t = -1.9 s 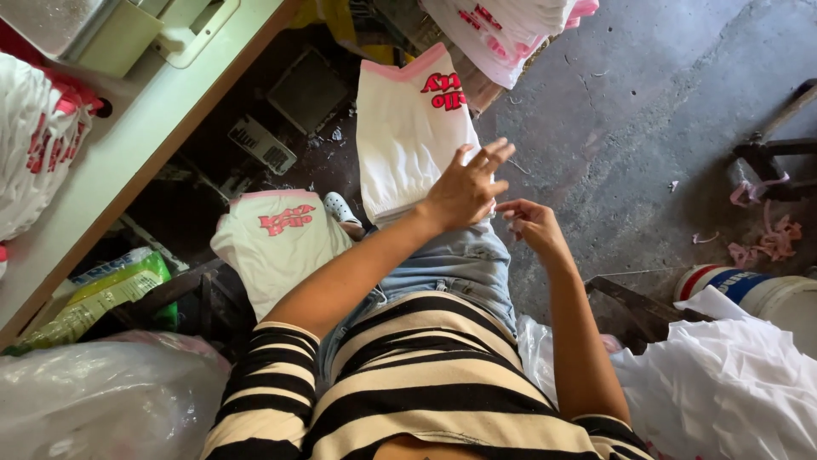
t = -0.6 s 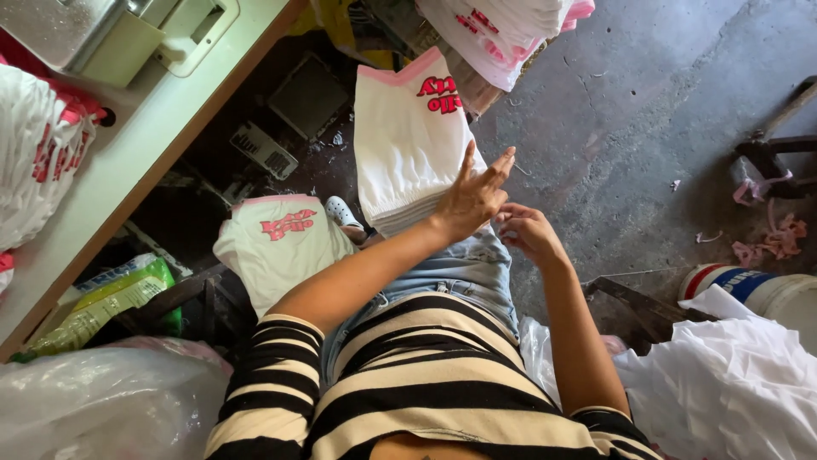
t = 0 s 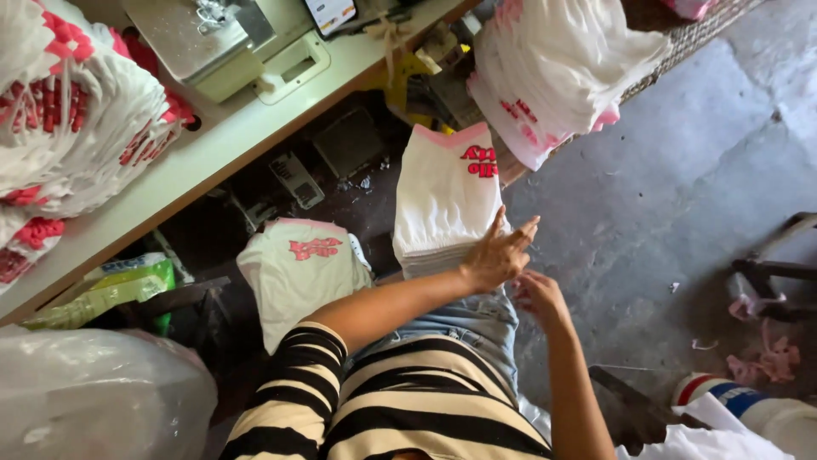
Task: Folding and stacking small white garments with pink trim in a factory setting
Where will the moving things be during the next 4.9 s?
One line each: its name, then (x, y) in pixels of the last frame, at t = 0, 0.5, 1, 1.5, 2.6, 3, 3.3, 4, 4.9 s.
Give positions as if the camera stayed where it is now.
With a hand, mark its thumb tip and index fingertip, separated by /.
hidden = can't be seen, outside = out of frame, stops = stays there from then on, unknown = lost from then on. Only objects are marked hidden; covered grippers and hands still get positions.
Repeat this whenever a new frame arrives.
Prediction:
stack of folded white garments with pink trim: (447, 198) (447, 198) (447, 202) (447, 201) (462, 152) (494, 224) (492, 230) (491, 218) (464, 224)
left hand: (518, 264)/(517, 258) (517, 262)/(520, 256) (511, 268)/(548, 249) (485, 258)/(481, 227) (472, 182)/(479, 114) (394, 259)/(440, 275) (365, 264)/(327, 207) (428, 232)/(367, 182) (444, 232)/(388, 199)
right hand: (518, 278)/(513, 278) (515, 271)/(517, 281) (515, 271)/(511, 280) (515, 259)/(510, 261) (450, 220)/(446, 208) (457, 208)/(453, 196) (475, 218)/(472, 206) (523, 178)/(519, 167) (421, 200)/(423, 164)

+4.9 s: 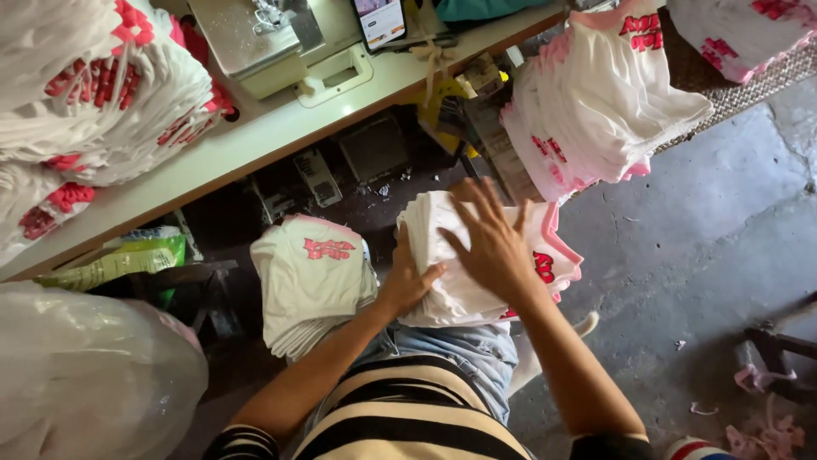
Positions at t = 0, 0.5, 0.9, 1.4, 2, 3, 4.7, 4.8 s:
stack of folded white garments with pink trim: (479, 259) (450, 261) (456, 259) (507, 228) (659, 228) (714, 10) (614, 85) (614, 85)
left hand: (457, 265)/(406, 221) (419, 254)/(387, 232) (428, 251)/(392, 240) (534, 222)/(469, 188) (662, 193)/(645, 161) outside (314, 327)/(301, 302) (304, 333)/(300, 313)
right hand: (440, 230)/(447, 194) (505, 241)/(519, 223) (494, 241)/(530, 238) (547, 259)/(525, 268) (601, 272)/(552, 240) (711, 91)/(730, 75) (542, 197)/(552, 181) (425, 246)/(425, 225)

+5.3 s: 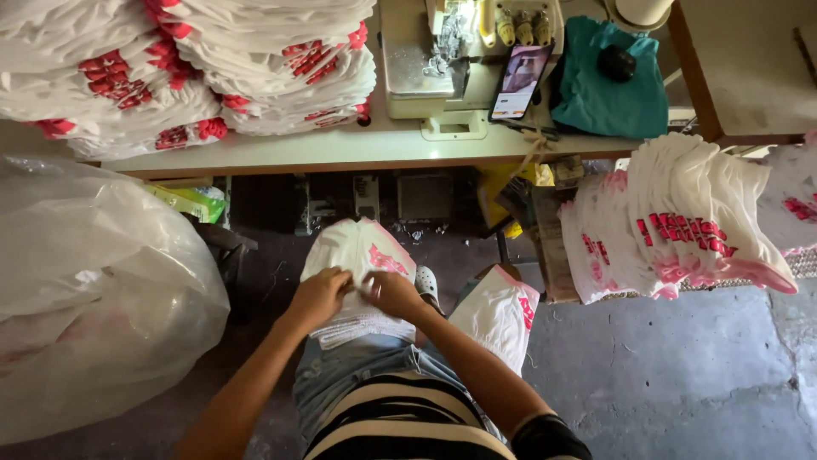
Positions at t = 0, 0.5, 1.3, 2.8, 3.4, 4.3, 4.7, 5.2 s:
white garment with pink trim: (360, 266) (448, 244) (525, 217) (548, 306) (563, 251) (518, 292) stops
white garment with pink trim: hidden (389, 290) (389, 290) (389, 290) (389, 290) (390, 253) (401, 235) (449, 345)
left hand: (346, 298)/(350, 286) (422, 229)/(436, 227) (454, 216)/(445, 220) (468, 278)/(469, 269) (487, 294)/(479, 292) (360, 302)/(353, 300) (384, 246)/(378, 238) (448, 251)/(449, 263)
right hand: (358, 301)/(364, 290) (440, 271)/(436, 253) (532, 261)/(560, 219) (641, 356)/(623, 333) (580, 340)/(575, 337) (369, 301)/(373, 298) (424, 244)/(425, 230) (496, 309)/(492, 280)

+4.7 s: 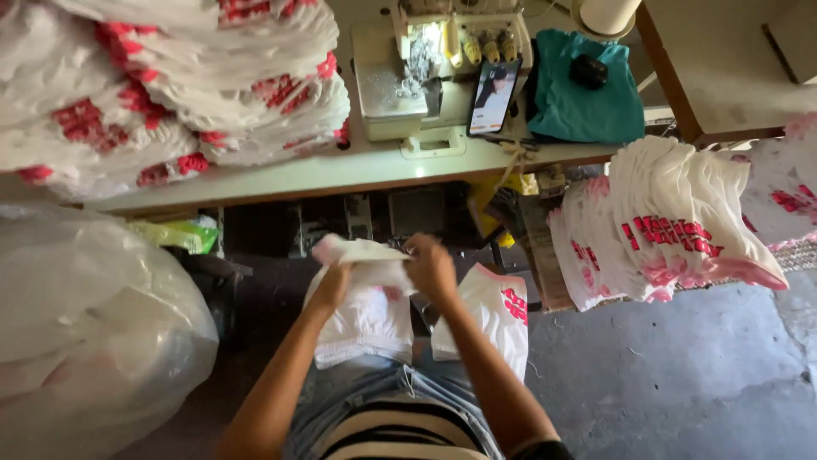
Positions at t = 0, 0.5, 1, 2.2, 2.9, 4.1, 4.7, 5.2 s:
white garment with pink trim: (368, 268) (410, 375) (505, 224) (520, 325) (494, 317) (487, 320) stops
left hand: (364, 274)/(359, 266) (418, 280)/(420, 293) (425, 245)/(410, 238) (488, 263)/(486, 258) (443, 348)/(440, 343) (473, 351)/(484, 343) (364, 332)/(363, 312) (359, 328)/(359, 313)
right hand: (406, 268)/(406, 253) (483, 330)/(477, 300) (511, 278)/(518, 241) (592, 303)/(599, 301) (532, 394)/(527, 383) (511, 181)/(508, 163) (482, 95)/(496, 60) (472, 121)/(486, 85)

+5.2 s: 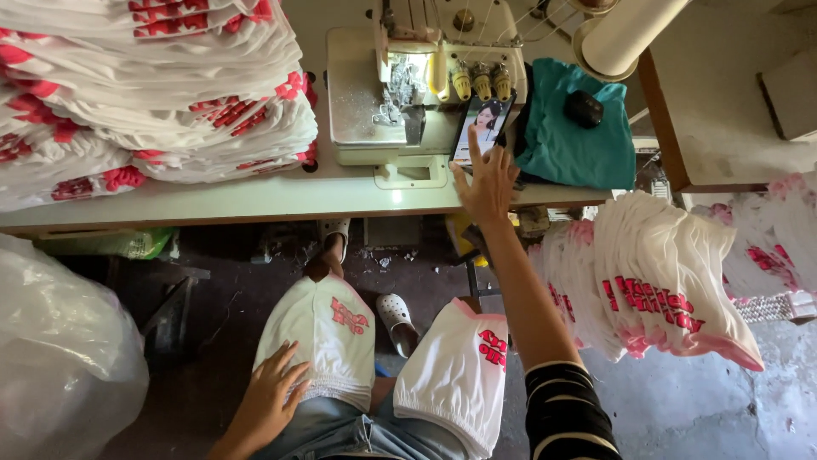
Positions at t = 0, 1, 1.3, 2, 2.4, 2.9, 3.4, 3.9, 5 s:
white garment with pink trim: (319, 337) (319, 337) (319, 337) (319, 337) (319, 337) (319, 337) (319, 337) (319, 337) (315, 306)
left hand: (308, 385)/(311, 365) (304, 385)/(304, 375) (304, 385)/(304, 376) (304, 379)/(303, 379) (302, 374)/(301, 378) (302, 371)/(302, 376) (301, 366)/(298, 377) (302, 370)/(300, 377) (295, 315)/(294, 307)
right hand: (455, 163)/(473, 127) (478, 151)/(497, 166) (479, 140)/(506, 152) (479, 137)/(503, 152) (493, 125)/(515, 145) (482, 129)/(506, 142) (483, 139)/(503, 155) (469, 166)/(492, 173) (345, 315)/(341, 297)

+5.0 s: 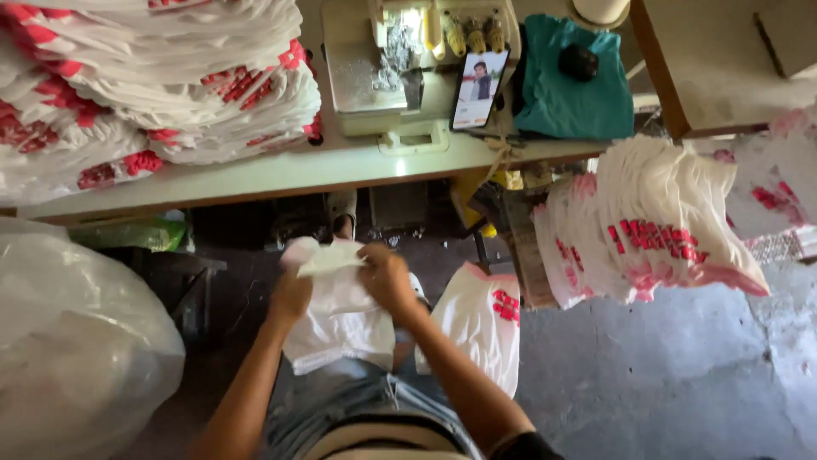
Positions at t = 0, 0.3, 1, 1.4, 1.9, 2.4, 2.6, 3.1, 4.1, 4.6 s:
white garment with pink trim: (332, 275) (394, 282) (477, 222) (403, 376) (504, 359) (555, 311) (520, 306) (479, 349) stops
white garment with pink trim: (342, 335) (342, 335) (342, 335) (342, 335) (342, 335) (342, 335) (342, 335) (344, 315) (382, 287) (458, 280)
left hand: (316, 275)/(313, 271) (352, 265)/(373, 260) (381, 253)/(366, 248) (407, 328)/(378, 319) (421, 324)/(409, 311) (479, 324)/(473, 323) (439, 350)/(437, 352) (348, 359)/(341, 347) (377, 286)/(388, 292) (400, 311)/(367, 316)
right hand: (362, 273)/(357, 257) (396, 304)/(398, 283) (482, 286)/(495, 270) (479, 318)/(463, 317) (591, 371)/(589, 345) (600, 350)/(607, 357) (550, 378)/(547, 379) (447, 359)/(435, 335) (397, 282)/(396, 261) (486, 313)/(471, 298)

